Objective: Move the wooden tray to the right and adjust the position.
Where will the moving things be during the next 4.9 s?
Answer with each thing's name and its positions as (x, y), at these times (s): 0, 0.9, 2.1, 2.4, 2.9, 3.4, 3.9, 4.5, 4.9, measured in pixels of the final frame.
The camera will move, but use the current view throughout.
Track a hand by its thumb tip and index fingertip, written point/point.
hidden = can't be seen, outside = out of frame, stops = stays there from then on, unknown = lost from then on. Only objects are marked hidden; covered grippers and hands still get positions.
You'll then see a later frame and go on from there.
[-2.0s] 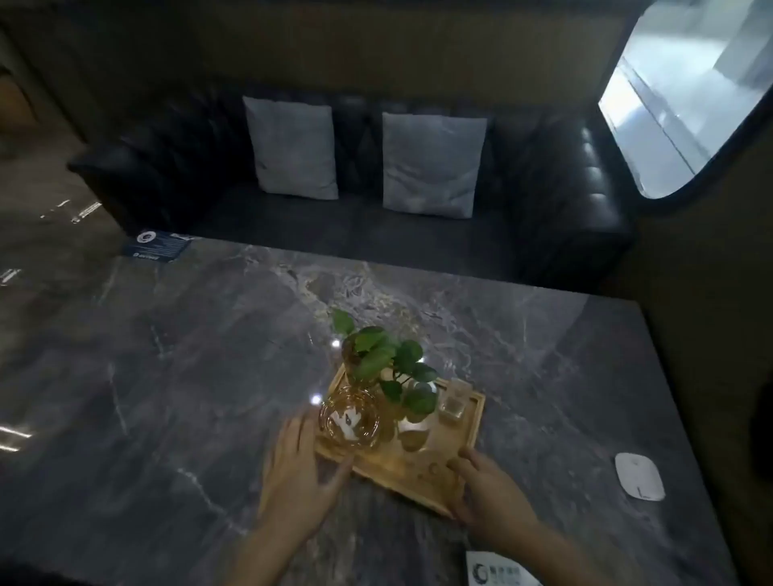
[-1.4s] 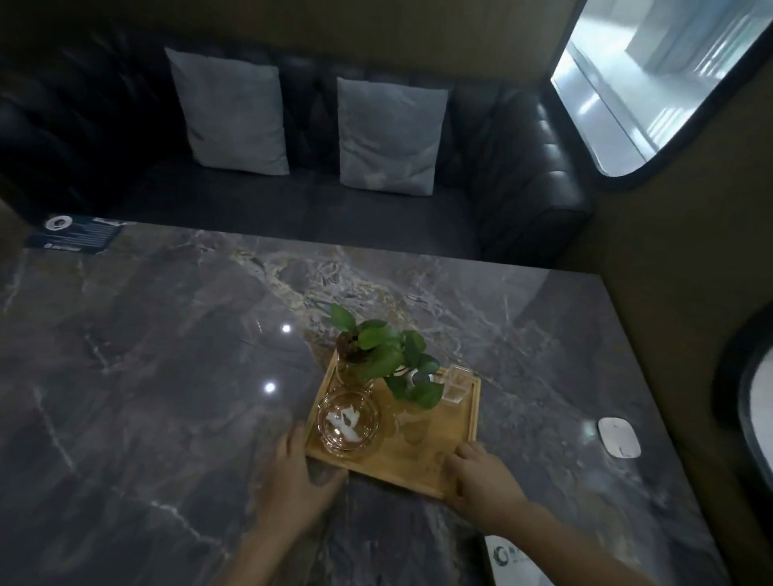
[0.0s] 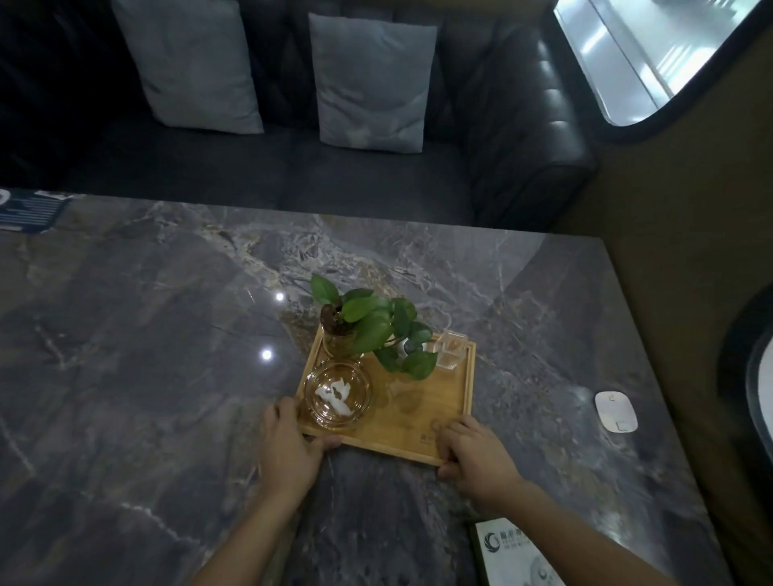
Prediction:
wooden tray with plant and ashtray: (389, 393) (391, 383) (396, 376) (408, 366) (417, 360) (418, 361) (420, 358) (429, 353) (431, 352)
left hand: (341, 439)/(305, 409) (349, 424)/(310, 392) (351, 404)/(319, 369) (354, 380)/(328, 334) (355, 352)/(334, 339) (386, 418)/(379, 402) (384, 407)/(387, 393) (376, 384)/(385, 369) (374, 374)/(382, 356)
right hand: (437, 470)/(445, 455) (469, 354)/(474, 344) (476, 348)/(470, 335) (487, 362)/(485, 353) (486, 390)/(493, 388) (505, 376)/(500, 372) (505, 377)/(498, 377) (506, 404)/(496, 405) (501, 413)/(492, 414)

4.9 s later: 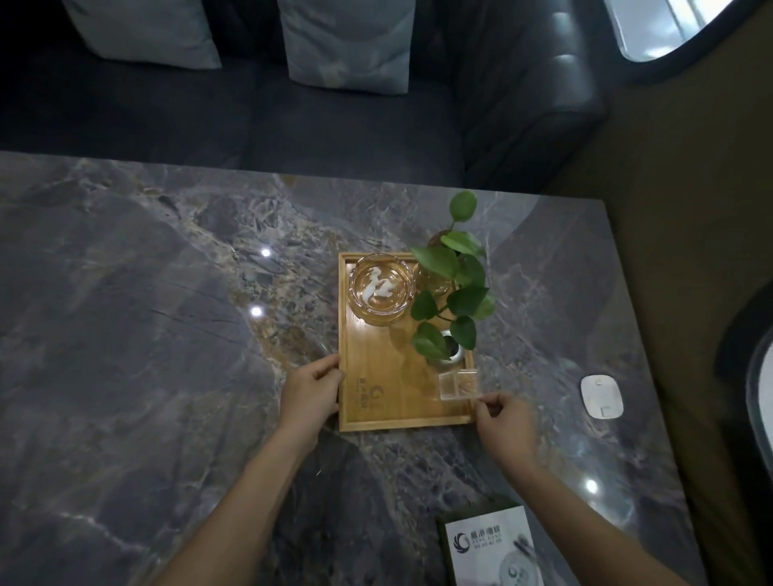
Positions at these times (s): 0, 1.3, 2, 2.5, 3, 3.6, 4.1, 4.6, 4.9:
wooden tray with plant and ashtray: (405, 338) (449, 326) (516, 305) (541, 298) (553, 298) (554, 298) (563, 297) (585, 300) (597, 300)
left hand: (339, 368)/(347, 347) (403, 385)/(392, 358) (472, 357)/(458, 331) (497, 346)/(480, 321) (508, 344)/(497, 320) (505, 346)/(493, 320) (519, 347)/(501, 323) (541, 349)/(529, 326) (551, 348)/(540, 327)
right hand: (479, 404)/(470, 405) (516, 389)/(521, 403) (580, 358)/(582, 375) (601, 357)/(603, 366) (611, 357)/(610, 360) (543, 375)/(545, 368) (555, 373)/(559, 369) (578, 374)/(581, 371) (589, 376)/(592, 372)

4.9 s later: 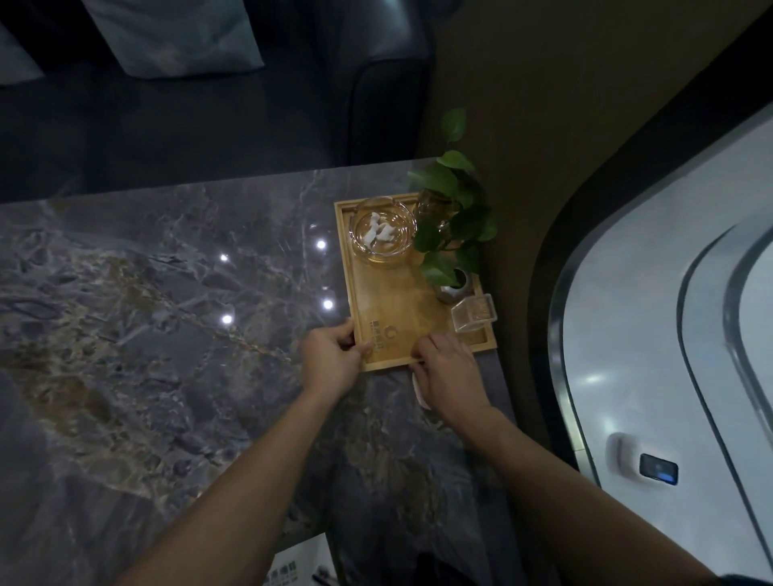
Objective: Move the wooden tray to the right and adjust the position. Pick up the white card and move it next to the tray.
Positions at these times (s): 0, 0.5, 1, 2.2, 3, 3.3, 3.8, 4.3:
white printed card box: (303, 565) (303, 565) (303, 565) (303, 565) (298, 580) (292, 565) (311, 547) (350, 520)
left hand: (371, 343)/(362, 320) (382, 340)/(376, 321) (371, 347)/(380, 327) (229, 568)/(226, 550) outside outside outside/(246, 561) (308, 570)/(294, 519)
right hand: (415, 366)/(417, 361) (427, 362)/(428, 357) (436, 372)/(428, 358) (356, 545)/(348, 526) outside/(316, 570) (323, 585)/(314, 557) (349, 566)/(335, 537) (387, 542)/(384, 506)

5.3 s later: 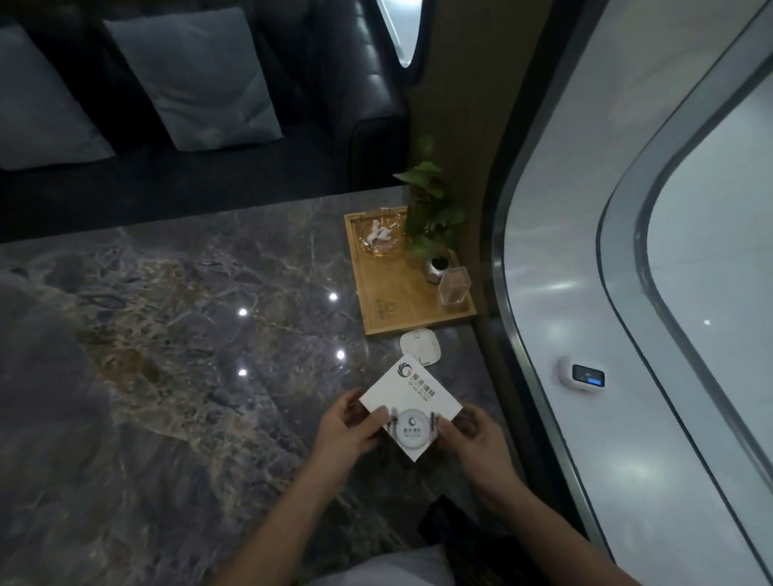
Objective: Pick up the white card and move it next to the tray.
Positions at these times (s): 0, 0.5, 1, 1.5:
white printed card box: (411, 406) (443, 397) (461, 388) (471, 377)
left hand: (386, 411)/(370, 392) (426, 404)/(416, 381) (447, 389)/(440, 377) (448, 380)/(439, 369)
right hand: (438, 425)/(447, 409) (462, 421)/(474, 405) (458, 425)/(455, 385) (464, 411)/(463, 371)

